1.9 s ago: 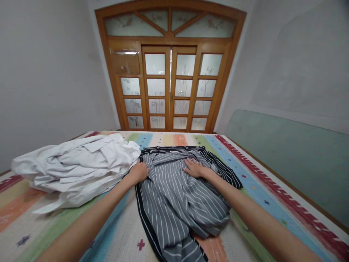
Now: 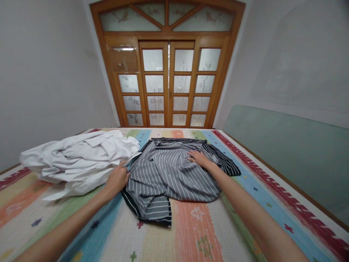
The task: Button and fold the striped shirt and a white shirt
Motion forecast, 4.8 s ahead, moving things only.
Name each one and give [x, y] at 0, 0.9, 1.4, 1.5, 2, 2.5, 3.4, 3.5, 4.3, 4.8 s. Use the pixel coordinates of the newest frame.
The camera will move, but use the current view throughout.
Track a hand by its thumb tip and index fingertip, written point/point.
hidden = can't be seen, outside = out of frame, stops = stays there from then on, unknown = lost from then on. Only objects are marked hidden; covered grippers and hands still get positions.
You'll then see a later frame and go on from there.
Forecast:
black and white striped shirt: [174, 173] [183, 170] [180, 172] [181, 172] [180, 170] [182, 172] [182, 172] [183, 172] [177, 171] [176, 173]
left hand: [129, 173]/[127, 176] [189, 177]/[190, 173] [148, 162]/[145, 165] [148, 162]/[146, 165] [142, 148]/[143, 148] [149, 153]/[146, 154] [143, 158]/[143, 155] [140, 156]/[140, 151] [125, 131]/[118, 129] [153, 142]/[155, 139]
right hand: [189, 159]/[187, 153] [181, 162]/[179, 157] [187, 159]/[184, 155] [185, 159]/[179, 153] [186, 158]/[182, 155] [184, 150]/[180, 148] [176, 154]/[172, 149] [178, 152]/[176, 148] [177, 154]/[180, 149] unknown

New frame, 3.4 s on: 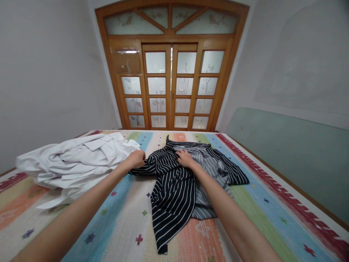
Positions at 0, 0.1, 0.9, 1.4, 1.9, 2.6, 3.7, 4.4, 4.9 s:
black and white striped shirt: [185, 178] [186, 178] [180, 177] [178, 179] [177, 181] [177, 180] [179, 180] [182, 179] [181, 181]
left hand: [144, 163]/[144, 160] [141, 161]/[141, 156] [125, 134]/[119, 132] [155, 146]/[157, 142] [170, 143]/[171, 140] [168, 142]/[167, 141] [161, 146]/[162, 148] [158, 144]/[159, 147] [157, 144]/[159, 147]
right hand: [179, 159]/[175, 153] [181, 157]/[179, 152] [180, 159]/[183, 153] unknown

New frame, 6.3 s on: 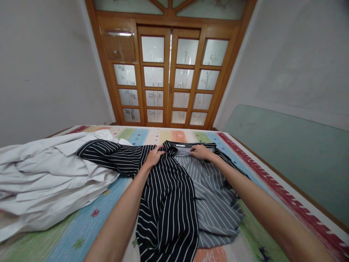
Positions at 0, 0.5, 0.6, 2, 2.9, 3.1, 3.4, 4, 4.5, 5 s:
black and white striped shirt: [183, 188] [180, 188] [180, 188] [176, 181] [181, 185] [181, 186] [184, 185] [184, 179] [185, 183] [186, 201]
left hand: [161, 152]/[165, 148] [166, 156]/[167, 151] [166, 155]/[167, 152] [166, 152]/[165, 150] [146, 228]/[151, 210] [150, 216]/[154, 214] [153, 229]/[165, 215] [168, 203]/[166, 199] [135, 182]/[135, 184] [96, 183]/[93, 199]
right hand: [191, 153]/[191, 154] [183, 163]/[183, 154] [184, 163]/[183, 154] [181, 154]/[185, 145] [226, 210]/[220, 207] [226, 199]/[219, 197] [234, 191]/[229, 193] [229, 212]/[223, 200] [237, 192]/[234, 192] [264, 205]/[274, 220]

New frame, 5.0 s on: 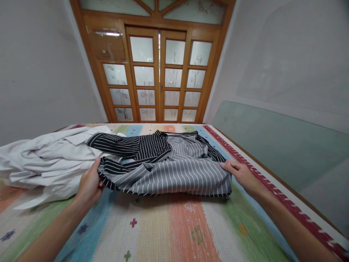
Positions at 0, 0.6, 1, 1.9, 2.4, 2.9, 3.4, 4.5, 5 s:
black and white striped shirt: [172, 166] [174, 184] [172, 179] [171, 195] [172, 185] [170, 181] [169, 184] [166, 180] [167, 181]
left hand: [105, 160]/[104, 170] [113, 192]/[111, 188] unknown
right hand: [221, 163]/[229, 173] [212, 183]/[210, 179] [226, 173]/[229, 173] [164, 182]/[166, 179] [161, 194]/[157, 189] [167, 194]/[161, 190] [162, 169]/[160, 167] [154, 151]/[153, 141] [161, 146]/[158, 144]

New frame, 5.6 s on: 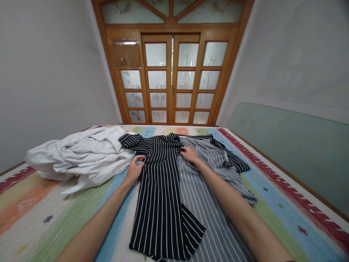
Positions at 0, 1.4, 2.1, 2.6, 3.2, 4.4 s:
black and white striped shirt: [181, 183] [182, 187] [184, 188] [184, 188] [185, 189] [186, 191]
left hand: [143, 164]/[145, 158] [173, 205]/[168, 209] [203, 223]/[195, 223] [178, 163]/[177, 164] [175, 161]/[177, 159] [206, 164]/[214, 147]
right hand: [182, 152]/[181, 147] [228, 158]/[234, 160] [230, 162]/[233, 159] [220, 164]/[224, 163] [235, 160]/[235, 161] [213, 155]/[208, 155]

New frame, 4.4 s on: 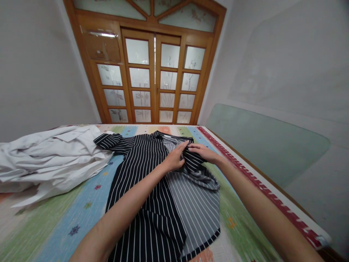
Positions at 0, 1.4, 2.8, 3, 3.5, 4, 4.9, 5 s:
black and white striped shirt: [165, 186] [164, 182] [164, 176] [164, 176] [164, 176] [164, 177] [165, 177] [165, 180]
left hand: [183, 159]/[190, 143] [177, 148]/[176, 144] [176, 141]/[170, 128] [172, 144]/[167, 130] [173, 143]/[165, 131] [165, 145]/[169, 137] [185, 161]/[188, 159] [190, 168]/[194, 165]
right hand: [189, 150]/[185, 150] [196, 154]/[195, 150] [203, 155]/[205, 153] [213, 144]/[213, 143] [210, 151]/[213, 148] [216, 162]/[213, 157] [211, 170]/[207, 165] [210, 170]/[207, 167]

